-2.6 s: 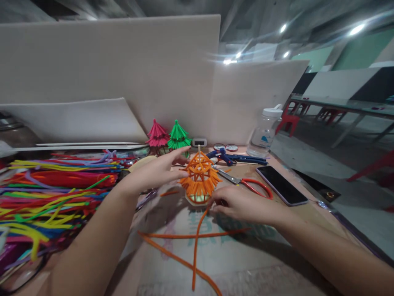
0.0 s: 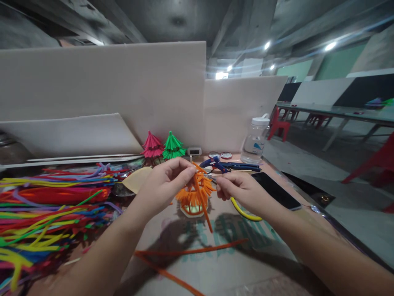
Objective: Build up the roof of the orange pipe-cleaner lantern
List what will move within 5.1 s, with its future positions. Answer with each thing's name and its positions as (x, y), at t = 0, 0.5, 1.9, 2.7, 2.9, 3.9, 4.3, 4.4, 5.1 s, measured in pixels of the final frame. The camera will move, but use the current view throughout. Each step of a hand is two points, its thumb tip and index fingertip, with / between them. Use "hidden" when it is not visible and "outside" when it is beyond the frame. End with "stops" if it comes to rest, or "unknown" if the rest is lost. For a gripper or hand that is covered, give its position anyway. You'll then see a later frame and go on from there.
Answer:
orange pipe cleaner: (203, 201) (205, 200) (159, 153) hidden hidden hidden hidden hidden hidden
blue hot glue gun: (214, 164) (214, 164) (215, 164) (228, 154) (237, 154) (231, 184) stops
left hand: (197, 169)/(195, 177) (187, 164)/(185, 171) (172, 154)/(170, 160) (190, 191)/(189, 171) (192, 190)/(189, 173) (198, 189)/(192, 180) stops
right hand: (213, 182)/(217, 195) (199, 204)/(207, 212) (225, 169)/(223, 164) (221, 160)/(221, 161) (224, 159)/(221, 158) (216, 190)/(220, 182) stops

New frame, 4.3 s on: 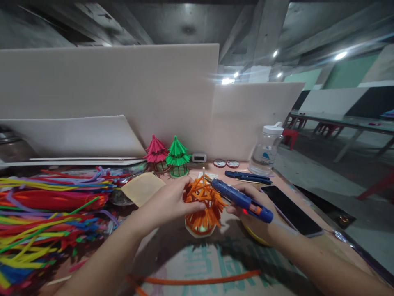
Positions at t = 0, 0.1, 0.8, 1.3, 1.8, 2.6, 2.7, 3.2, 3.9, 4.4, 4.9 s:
orange pipe-cleaner lantern: (202, 206) (202, 205) (202, 205) (202, 206) (198, 203) (194, 199) stops
left hand: (206, 205)/(198, 191) (206, 205)/(198, 191) (206, 205)/(197, 191) (205, 205)/(197, 191) (199, 201)/(191, 190) (195, 197)/(187, 186) stops
right hand: (223, 208)/(229, 198) (224, 208)/(229, 198) (223, 209)/(228, 197) (222, 208)/(228, 197) (230, 209)/(233, 203) (227, 211)/(229, 198) (227, 212)/(228, 199) (227, 215)/(228, 202) stops

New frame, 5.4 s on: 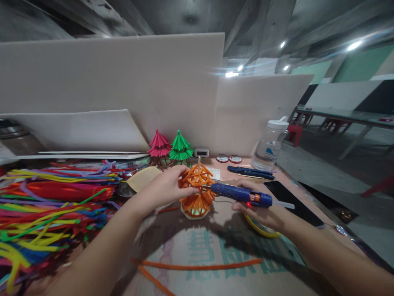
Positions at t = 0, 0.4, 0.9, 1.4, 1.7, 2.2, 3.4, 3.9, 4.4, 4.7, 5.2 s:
orange pipe-cleaner lantern: (197, 192) (197, 191) (197, 192) (197, 192) (199, 199) (197, 200) (197, 200) (199, 203) (200, 206) stops
orange pipe cleaner: hidden hidden hidden hidden hidden hidden (226, 199) (225, 205) (223, 210) (226, 221) (226, 224)
blue hot glue gun: (240, 194) (239, 194) (241, 193) (244, 180) (229, 169) (219, 168) stops
left hand: (198, 190)/(191, 180) (198, 189)/(190, 180) (198, 189)/(189, 182) (197, 188)/(190, 180) (199, 196)/(193, 185) (179, 162)/(182, 174) (191, 172)/(189, 162) (201, 180)/(200, 178) (202, 182)/(204, 178) (202, 182)/(207, 180) (200, 182)/(204, 184)
right hand: (229, 206)/(232, 198) (228, 205)/(234, 199) (230, 204)/(233, 197) (236, 188)/(237, 192) (226, 174)/(228, 175) (220, 173)/(223, 169) (218, 182)/(221, 195) (214, 184)/(220, 191) (212, 188)/(217, 195) (208, 187)/(214, 195) (207, 188)/(214, 195)

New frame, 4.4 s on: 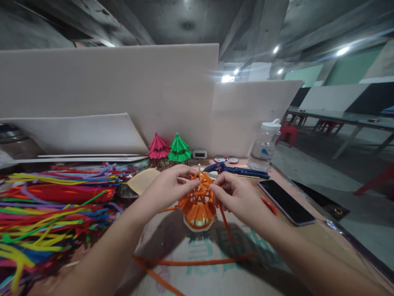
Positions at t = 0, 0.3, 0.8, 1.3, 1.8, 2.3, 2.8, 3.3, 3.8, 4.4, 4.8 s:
orange pipe cleaner: (220, 206) (223, 217) (223, 220) (222, 219) (218, 214) (214, 215) (213, 220) stops
right hand: (209, 186)/(214, 193) (206, 186)/(212, 192) (205, 187)/(211, 193) (205, 186)/(212, 191) (208, 186)/(217, 189) (208, 202)/(212, 213) (204, 202)/(211, 211) (205, 201)/(210, 210) stops

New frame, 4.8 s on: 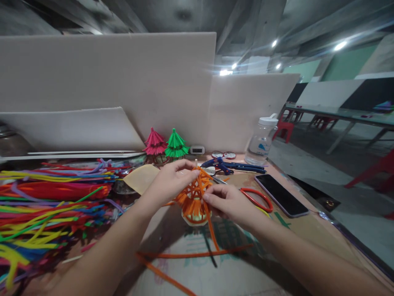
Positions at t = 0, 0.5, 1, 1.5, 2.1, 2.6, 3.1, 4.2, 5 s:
orange pipe-cleaner lantern: (195, 198) (195, 198) (196, 198) (196, 199) (197, 198) (197, 199) (197, 199) (199, 195) (192, 186)
orange pipe cleaner: (207, 212) (203, 212) (204, 212) (201, 206) stops
red and yellow scissors: (245, 194) (245, 194) (245, 194) hidden hidden hidden hidden (240, 197) (238, 197)
left hand: (199, 171)/(197, 173) (200, 171)/(197, 172) (198, 177)/(199, 171) (198, 176)/(202, 173) (199, 176)/(201, 175) (196, 177)/(202, 176) (200, 176)/(201, 177) (195, 196)/(200, 173) (191, 183)/(194, 162)
right hand: (201, 197)/(205, 203) (197, 195)/(205, 205) (197, 195)/(204, 204) (205, 175)/(203, 179) (197, 177)/(197, 183) (197, 178)/(197, 184) (199, 175)/(197, 178) (242, 201)/(231, 188) (244, 200)/(236, 187)

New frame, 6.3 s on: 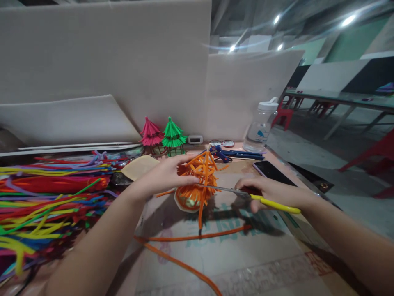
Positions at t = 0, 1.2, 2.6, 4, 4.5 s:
orange pipe cleaner: (203, 197) (203, 197) (194, 279) (188, 243) (187, 245)
red and yellow scissors: (251, 197) (251, 182) (234, 184) stops
left hand: (201, 179)/(203, 157) (193, 175)/(195, 152) (190, 173)/(192, 151) (193, 154)/(195, 150) (195, 154)/(198, 155)
right hand: (246, 210)/(239, 198) (237, 190)/(237, 183) (208, 278)/(200, 262) (199, 248)/(195, 241) (197, 246)/(195, 240)

